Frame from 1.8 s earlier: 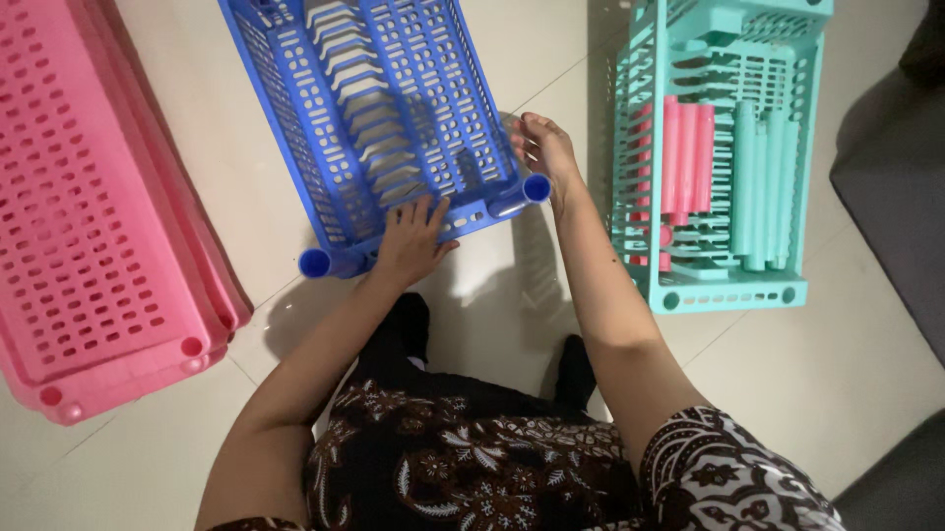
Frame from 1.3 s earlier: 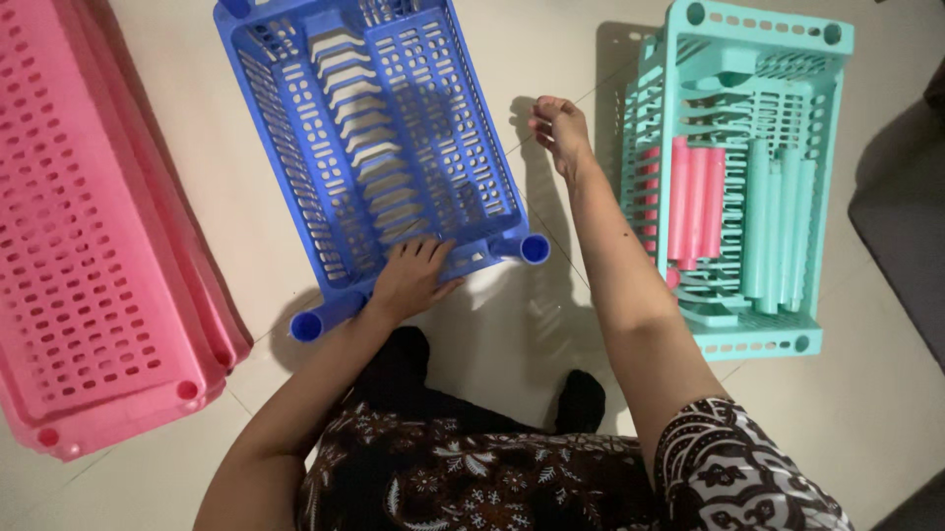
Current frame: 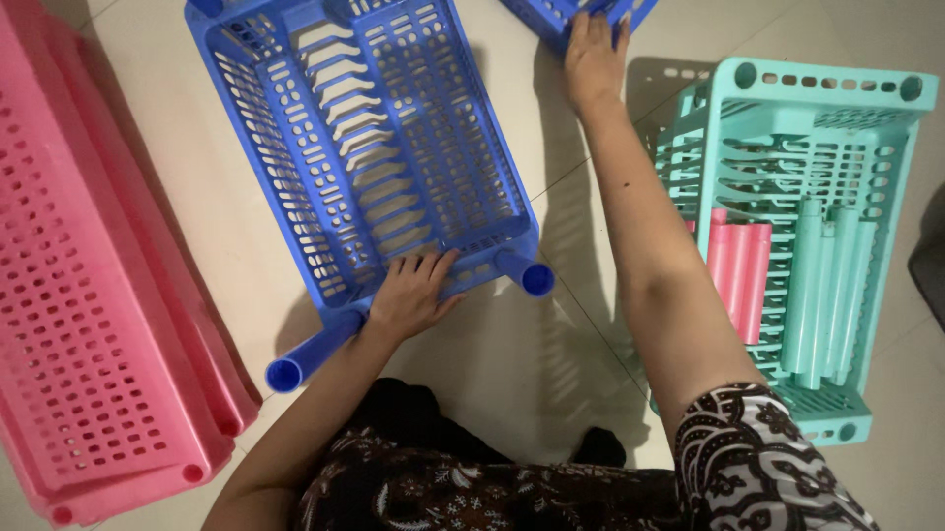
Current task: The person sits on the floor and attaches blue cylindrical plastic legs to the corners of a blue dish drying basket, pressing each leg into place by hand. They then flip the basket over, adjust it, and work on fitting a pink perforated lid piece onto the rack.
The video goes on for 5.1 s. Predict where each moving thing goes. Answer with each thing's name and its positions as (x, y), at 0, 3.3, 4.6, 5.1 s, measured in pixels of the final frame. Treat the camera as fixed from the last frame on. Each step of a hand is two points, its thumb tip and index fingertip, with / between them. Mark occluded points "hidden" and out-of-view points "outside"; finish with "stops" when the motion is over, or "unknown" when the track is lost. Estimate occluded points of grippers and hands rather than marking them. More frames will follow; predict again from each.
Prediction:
blue dish basket with tube legs: (366, 148) outside stops
blue dish basket with capped corners: (579, 15) (483, 259) (488, 272) (490, 270)
left hand: (460, 297)/(451, 251) (316, 265)/(375, 257) unknown
right hand: (574, 56)/(582, 17) (652, 194)/(692, 175) (649, 239)/(642, 229) (647, 230)/(646, 221)

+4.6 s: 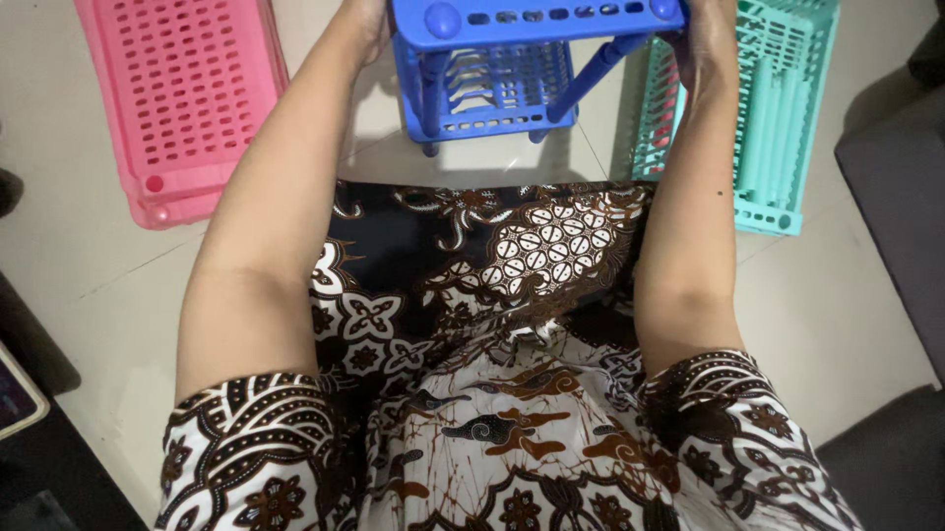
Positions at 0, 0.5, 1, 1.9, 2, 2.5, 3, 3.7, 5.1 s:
blue dish basket with tube legs: (487, 89) (487, 89) (487, 89) (487, 89) (487, 89) (487, 89) (479, 101) (488, 80) (437, 32)
blue dish basket with capped corners: (534, 12) (534, 20) (538, 15) (528, 11) (527, 2) outside outside outside hidden
right hand: outside outside outside outside outside outside/(721, 4) outside outside unknown

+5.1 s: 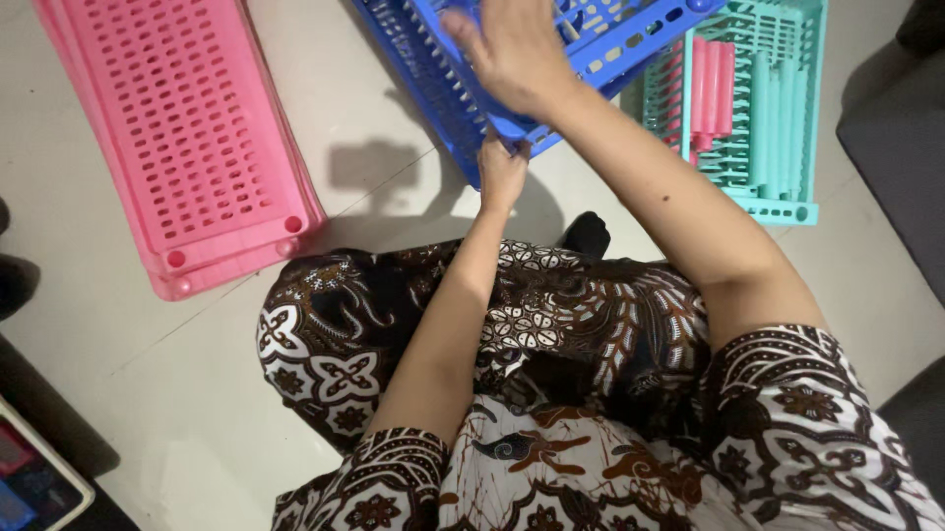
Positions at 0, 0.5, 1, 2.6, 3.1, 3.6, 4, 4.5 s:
blue dish basket with tube legs: (450, 96) (446, 89) (499, 108) (469, 123) (463, 120) (455, 109) (499, 98) (484, 66)
blue dish basket with capped corners: hidden (570, 38) (479, 20) hidden hidden (487, 7) outside outside
left hand: (526, 138)/(517, 120) (527, 144)/(522, 127) (445, 120)/(424, 102) (561, 131)/(548, 110) (568, 128)/(547, 102) (502, 100)/(471, 93) (436, 89)/(404, 80) (559, 134)/(530, 110)

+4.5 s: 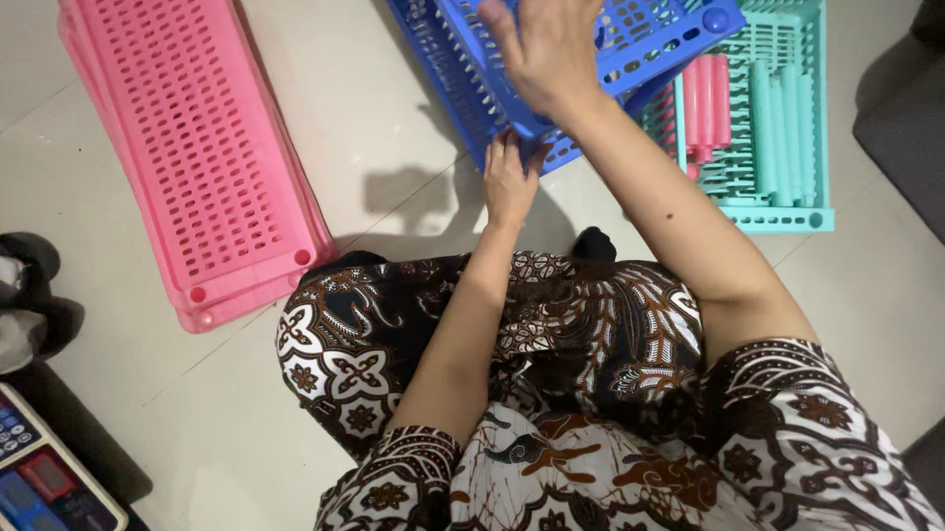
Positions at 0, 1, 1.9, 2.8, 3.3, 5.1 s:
blue dish basket with tube legs: (472, 96) (458, 86) (508, 93) (512, 106) (505, 102) (486, 113)
blue dish basket with capped corners: (486, 18) outside outside (526, 13) (531, 33) hidden
left hand: (545, 152)/(517, 132) (516, 136)/(510, 124) (455, 72)/(443, 38) (443, 122)/(409, 81) (492, 117)/(472, 99) (568, 163)/(551, 136)

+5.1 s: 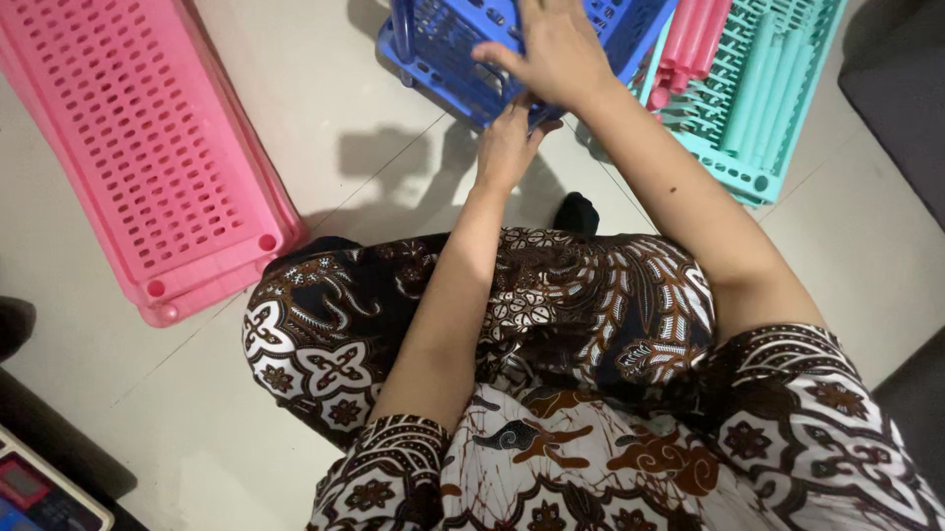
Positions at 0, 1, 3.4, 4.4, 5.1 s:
blue dish basket with tube legs: (465, 66) (507, 81) (470, 55) (429, 39) (444, 95)
left hand: (556, 123)/(538, 93) (495, 79)/(453, 61) (513, 87)/(512, 66) (481, 37)/(477, 33) (467, 50)/(462, 53)

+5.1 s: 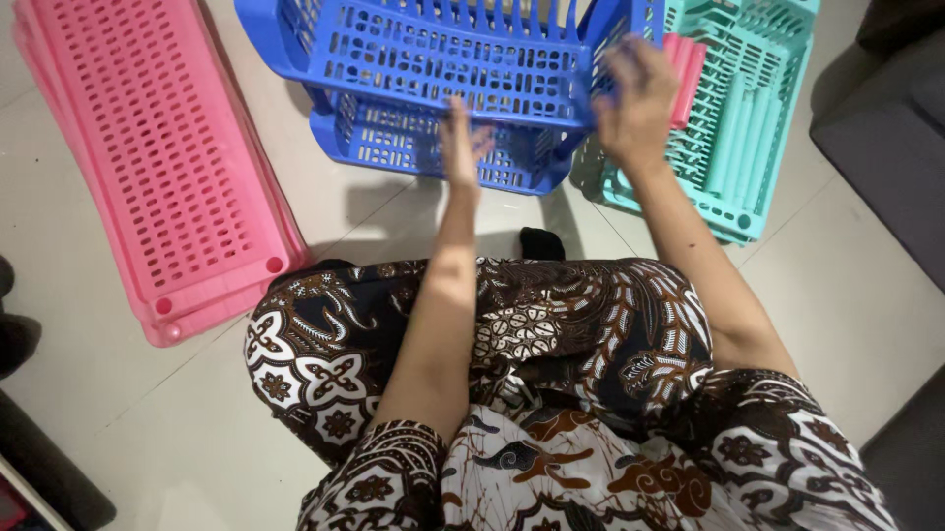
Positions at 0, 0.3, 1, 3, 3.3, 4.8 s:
blue dish basket with tube legs: (436, 145) (431, 151) (490, 121) (434, 123) (442, 137) (469, 175)
blue dish basket with capped corners: (458, 37) (450, 45) (532, 25) (570, 38) (572, 43) hidden
left hand: (457, 107)/(453, 109) (437, 104)/(422, 117) (412, 120)/(359, 98) (471, 156)/(461, 138) (472, 156)/(463, 134) (390, 98)/(362, 77)
right hand: (593, 100)/(607, 53) (544, 129)/(544, 101) (663, 44)/(669, 14) (389, 25)/outside (358, 110)/(375, 3) unknown

